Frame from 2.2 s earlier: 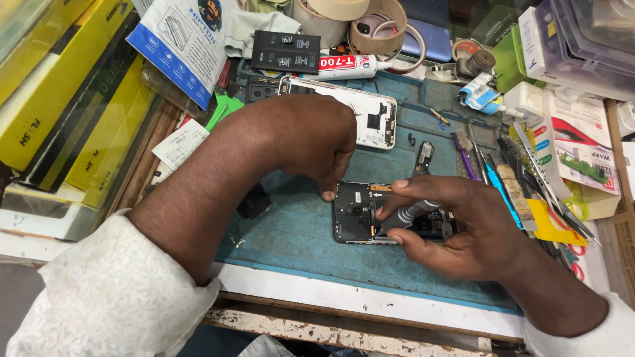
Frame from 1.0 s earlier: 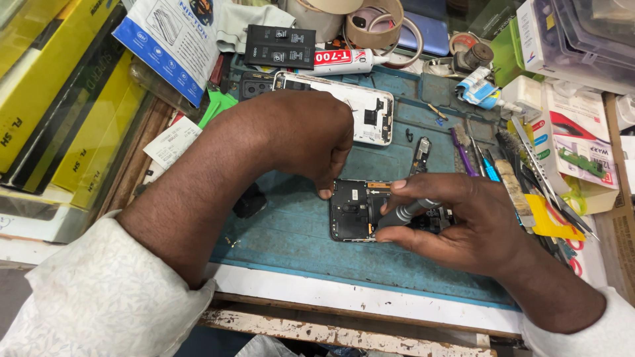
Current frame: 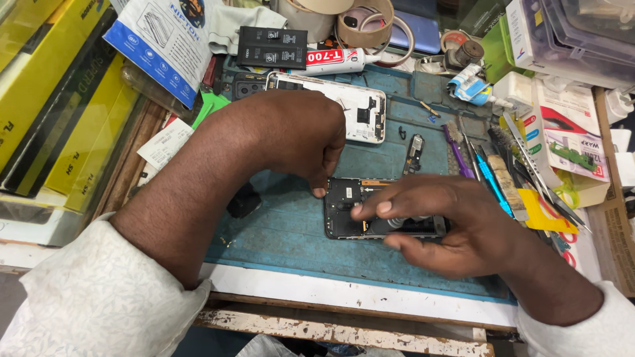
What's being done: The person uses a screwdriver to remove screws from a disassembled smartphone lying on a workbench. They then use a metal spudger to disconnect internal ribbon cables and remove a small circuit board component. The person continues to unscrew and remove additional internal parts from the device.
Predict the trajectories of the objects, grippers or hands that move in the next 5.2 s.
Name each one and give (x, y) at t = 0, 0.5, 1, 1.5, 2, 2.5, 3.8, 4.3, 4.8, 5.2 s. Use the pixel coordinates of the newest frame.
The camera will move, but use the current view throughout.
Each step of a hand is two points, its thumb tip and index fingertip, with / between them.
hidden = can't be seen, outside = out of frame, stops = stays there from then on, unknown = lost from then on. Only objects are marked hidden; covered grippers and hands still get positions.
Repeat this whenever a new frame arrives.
grey precision screwdriver: (397, 220) (393, 210) (396, 209) (396, 208) (397, 209) (400, 210) (455, 133) (451, 134) (408, 155) (401, 155)
left hand: (313, 198)/(316, 178) (314, 194)/(315, 178) (322, 201)/(318, 180) (323, 200)/(321, 179) (321, 200)/(318, 181) (321, 198)/(318, 182) (353, 146)/(358, 138) (361, 108)/(362, 99) (329, 177)/(326, 156) (327, 182)/(324, 159)
right hand: (388, 246)/(388, 208) (394, 227)/(381, 191) (408, 219)/(386, 187) (408, 215)/(386, 183) (418, 211)/(382, 184) (391, 253)/(388, 185) (444, 149)/(483, 106) (439, 152)/(477, 104) (401, 173)/(416, 112) (398, 174)/(407, 113)

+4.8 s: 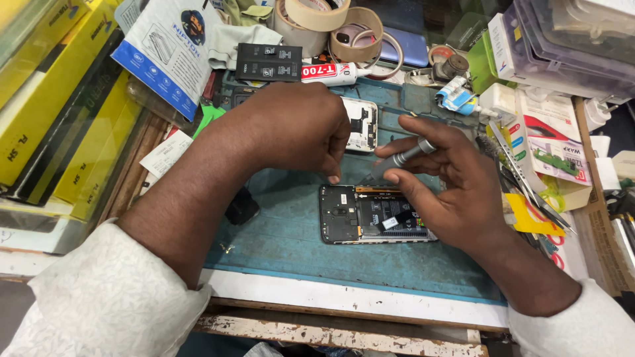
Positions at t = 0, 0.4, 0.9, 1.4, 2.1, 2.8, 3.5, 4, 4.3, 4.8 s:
grey precision screwdriver: (399, 160) (393, 160) (390, 159) (373, 166) (385, 158) (391, 163) (389, 159) stops
left hand: (327, 182)/(323, 162) (325, 187)/(322, 165) (325, 188)/(320, 167) (320, 184)/(314, 160) (325, 189)/(319, 168) (326, 186)/(324, 172) (326, 183)/(327, 167) (335, 193)/(344, 174) (333, 194)/(337, 175) (331, 194)/(333, 174)
right hand: (393, 177)/(405, 120) (391, 178)/(397, 121) (378, 176)/(384, 121) (367, 184)/(355, 135) (391, 176)/(374, 118) (384, 182)/(377, 129) (385, 178)/(379, 114) (385, 173)/(381, 112) (385, 175)/(381, 114) (385, 176)/(378, 117)

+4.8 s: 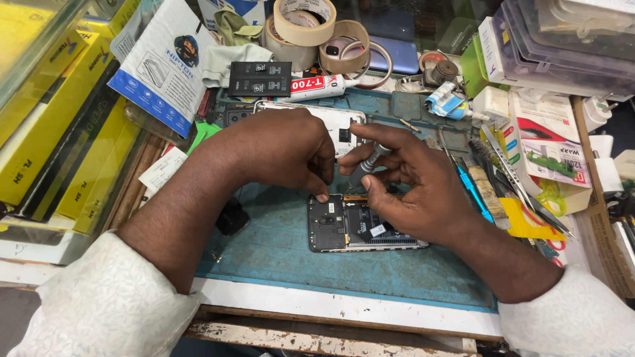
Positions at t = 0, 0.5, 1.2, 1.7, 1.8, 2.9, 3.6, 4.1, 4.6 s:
grey precision screwdriver: (367, 165) (366, 166) (366, 170) (370, 170) (366, 168) (368, 167) (404, 127) (369, 159) (348, 178)
left hand: (318, 201)/(320, 182) (317, 202)/(320, 182) (318, 201)/(322, 180) (317, 202)/(321, 181) (316, 201)/(321, 179) (318, 201)/(326, 178) (331, 143)/(334, 135) (304, 191)/(300, 177) (294, 207)/(296, 191)
right hand: (367, 182)/(355, 126) (365, 186)/(354, 129) (364, 188)/(349, 134) (361, 183)/(351, 132) (363, 184)/(350, 127) (367, 192)/(361, 117) (393, 144)/(421, 79) (365, 175)/(373, 111) (345, 194)/(336, 133)

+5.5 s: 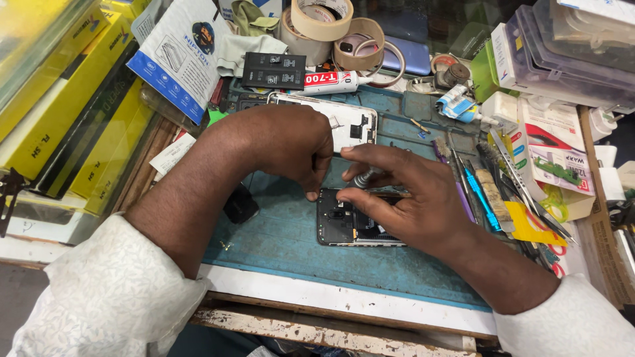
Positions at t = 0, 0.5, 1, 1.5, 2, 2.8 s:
grey precision screwdriver: (361, 179) (358, 183) (362, 183) (370, 184) stops
left hand: (308, 202)/(310, 185) (310, 201)/(310, 188) (313, 199)/(321, 189) (326, 202)/(326, 196) stops
right hand: (347, 202)/(350, 151) (379, 190)/(342, 151) (382, 190)/(347, 150) (394, 187)/(352, 151) (398, 190)/(354, 152) (365, 205)/(357, 155)

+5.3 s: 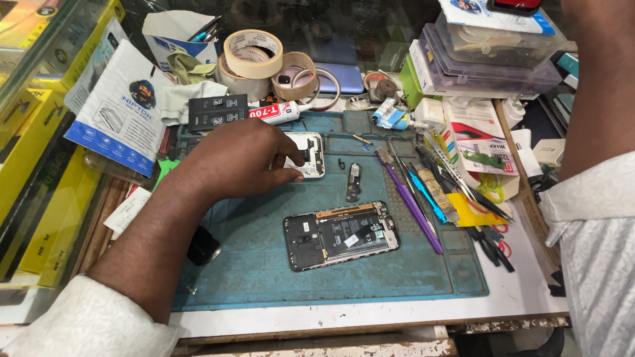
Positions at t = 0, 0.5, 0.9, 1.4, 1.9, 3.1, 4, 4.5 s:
grey precision screwdriver: hidden hidden hidden (330, 165) (314, 171) (293, 195) (294, 189) (296, 189)
left hand: (295, 181)/(295, 164) (295, 182)/(296, 164) (292, 181)/(295, 167) (278, 193)/(281, 181) (270, 209)/(265, 198) (273, 224)/(261, 199) (277, 222)/(267, 200) (277, 221)/(269, 202)

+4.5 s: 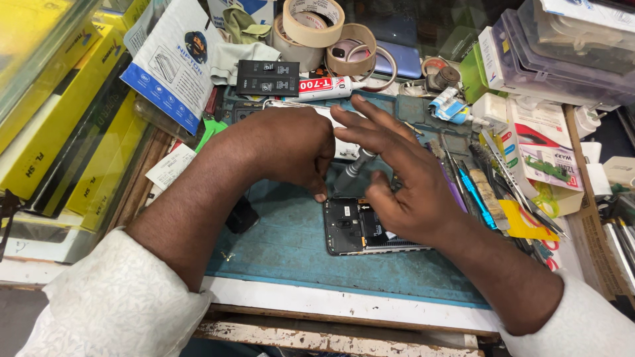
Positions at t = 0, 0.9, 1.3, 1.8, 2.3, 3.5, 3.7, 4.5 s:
grey precision screwdriver: (352, 171) (348, 172) (354, 168) (373, 148) (404, 124) (348, 183) (351, 183) (351, 180)
left hand: (318, 202)/(312, 181) (316, 211)/(318, 199) (313, 203)/(315, 193) (324, 194)/(324, 187) (342, 134)/(340, 127) (315, 200)/(312, 177) (315, 198)/(314, 176) (321, 202)/(322, 177)
right hand: (378, 181)/(337, 130) (378, 178)/(332, 130) (356, 185)/(343, 125) (370, 168)/(374, 102) (395, 140)/(418, 82) (339, 205)/(333, 156) (335, 209)/(334, 158) (361, 197)/(335, 149)

